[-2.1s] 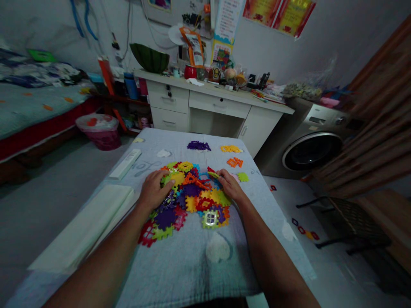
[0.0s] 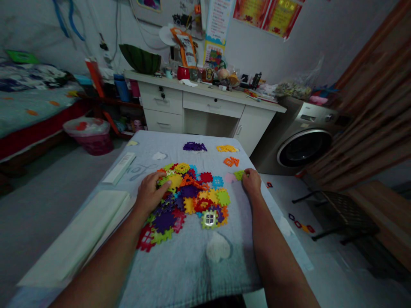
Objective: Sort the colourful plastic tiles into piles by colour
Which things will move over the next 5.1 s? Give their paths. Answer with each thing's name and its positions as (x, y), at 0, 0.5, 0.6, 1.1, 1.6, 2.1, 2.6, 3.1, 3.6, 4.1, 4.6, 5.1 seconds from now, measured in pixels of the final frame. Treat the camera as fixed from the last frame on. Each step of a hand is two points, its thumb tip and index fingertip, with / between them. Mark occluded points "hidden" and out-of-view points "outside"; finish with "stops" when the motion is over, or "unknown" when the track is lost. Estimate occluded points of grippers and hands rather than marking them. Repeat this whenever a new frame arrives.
light blue window tile: (217, 181) (217, 181) (217, 181) (221, 181) (226, 175) (245, 183) (245, 191) stops
solid green tile: (223, 197) (223, 197) (223, 197) (223, 197) (223, 197) (223, 197) (223, 197) (223, 197) (223, 194) (229, 185) (234, 175) (239, 176)
right hand: (246, 175)/(244, 171) (218, 184)/(217, 174) (218, 184)/(217, 175) (225, 178)/(223, 176) (231, 176)/(229, 174) (253, 185)/(250, 182) (242, 195)/(243, 184) (231, 200)/(228, 188) (224, 202)/(220, 189) (229, 191)/(229, 181) (235, 180)/(233, 172) (219, 182)/(215, 177)

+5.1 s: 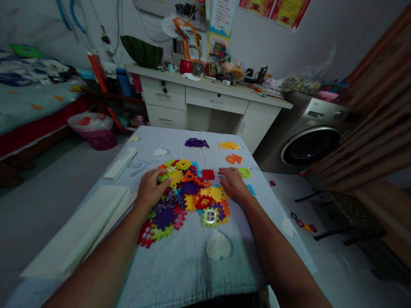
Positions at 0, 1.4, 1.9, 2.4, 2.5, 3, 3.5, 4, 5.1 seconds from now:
solid red tile: (208, 174) (211, 177) (231, 173) (256, 206) (255, 210) stops
solid yellow tile: (214, 192) (214, 192) (214, 192) (214, 192) (214, 192) (214, 192) (214, 192) (219, 189) (221, 144)
right hand: (221, 179)/(217, 174) (215, 182)/(212, 175) (238, 167)/(235, 170) (256, 195)/(259, 203) (257, 199)/(258, 205) (253, 213)/(255, 205) (228, 200)/(222, 188) (220, 195)/(219, 185) (221, 148)/(224, 146)

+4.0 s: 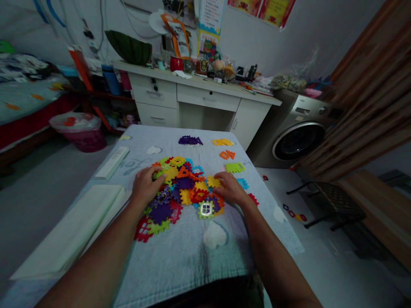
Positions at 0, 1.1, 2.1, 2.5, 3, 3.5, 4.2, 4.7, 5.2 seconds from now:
solid yellow tile: (213, 182) (215, 141) stops
heap of mixed-colour tiles: (179, 192) (179, 192) (177, 192) (174, 189) (170, 186) (171, 186) (178, 176) stops
red window tile: (143, 230) (143, 230) (143, 230) (143, 230) (143, 230) (143, 230) (143, 230) (153, 195) (159, 194)
left hand: (164, 176)/(162, 171) (164, 172)/(166, 169) (165, 172)/(165, 169) (164, 171)/(164, 167) (164, 171)/(164, 168) (155, 165)/(159, 165) (145, 164)/(153, 164) (143, 164)/(150, 163) (159, 164)/(159, 162)
right hand: (215, 189)/(214, 179) (214, 144)/(218, 142) (207, 235)/(210, 185) (195, 211)/(200, 176) (185, 180)/(189, 160) (159, 210)/(158, 180) (162, 192)/(158, 188) (156, 202)/(153, 203) (195, 156)/(191, 156)

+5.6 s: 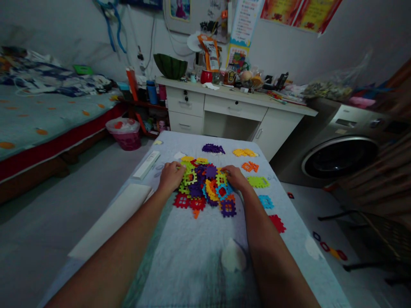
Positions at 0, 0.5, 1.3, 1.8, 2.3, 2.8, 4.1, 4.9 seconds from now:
yellow plastic tile: (222, 171) (221, 162) (228, 151) (231, 145) (231, 145) (231, 145) hidden hidden
yellow frame tile: hidden (202, 161) (202, 161) (202, 161) (200, 160) (202, 161) (239, 151) (238, 149)
left hand: (183, 166)/(182, 167) (187, 165)/(184, 161) (188, 164)/(185, 161) (188, 164)/(185, 160) (188, 165)/(187, 157) (189, 165)/(190, 165) stops

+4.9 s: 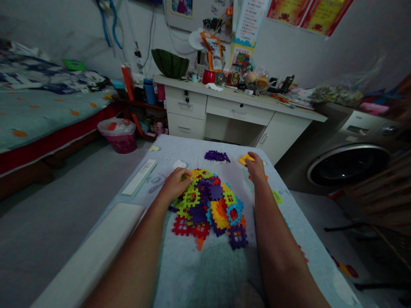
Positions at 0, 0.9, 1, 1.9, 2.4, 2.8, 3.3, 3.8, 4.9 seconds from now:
solid yellow tile: (195, 175) (194, 180) (196, 180) (257, 155) (259, 159) (253, 161) stops
solid purple tile: (216, 192) (216, 192) (216, 192) (216, 192) (216, 192) (216, 192) (216, 193) (215, 191) (223, 160)
right hand: (245, 159)/(245, 152) (198, 184)/(194, 177) (197, 185)/(196, 177) (259, 157)/(264, 155) (259, 160)/(263, 158) (261, 160)/(264, 157) (218, 188)/(216, 184) (219, 188)/(217, 184) (228, 164)/(229, 160)

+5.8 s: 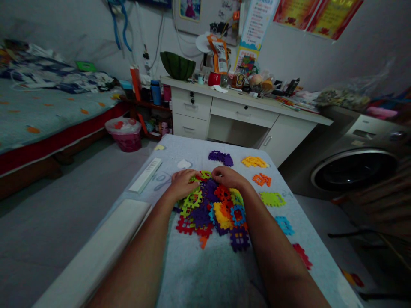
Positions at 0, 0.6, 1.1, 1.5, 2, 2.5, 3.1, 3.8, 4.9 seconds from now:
solid purple tile: (211, 186) (213, 183) (217, 171) (215, 164) (227, 161) (226, 161) (226, 161) hidden hidden
solid purple tile: hidden hidden (211, 195) (211, 195) (211, 195) (211, 195) (209, 193) (230, 158) (224, 156)
right hand: (216, 179)/(213, 180) (216, 179)/(214, 179) (222, 167)/(221, 168) (220, 164)/(220, 164) (232, 161)/(231, 158) (231, 167)/(225, 160) (215, 192)/(213, 192) (235, 158)/(238, 158) (216, 174)/(214, 175)

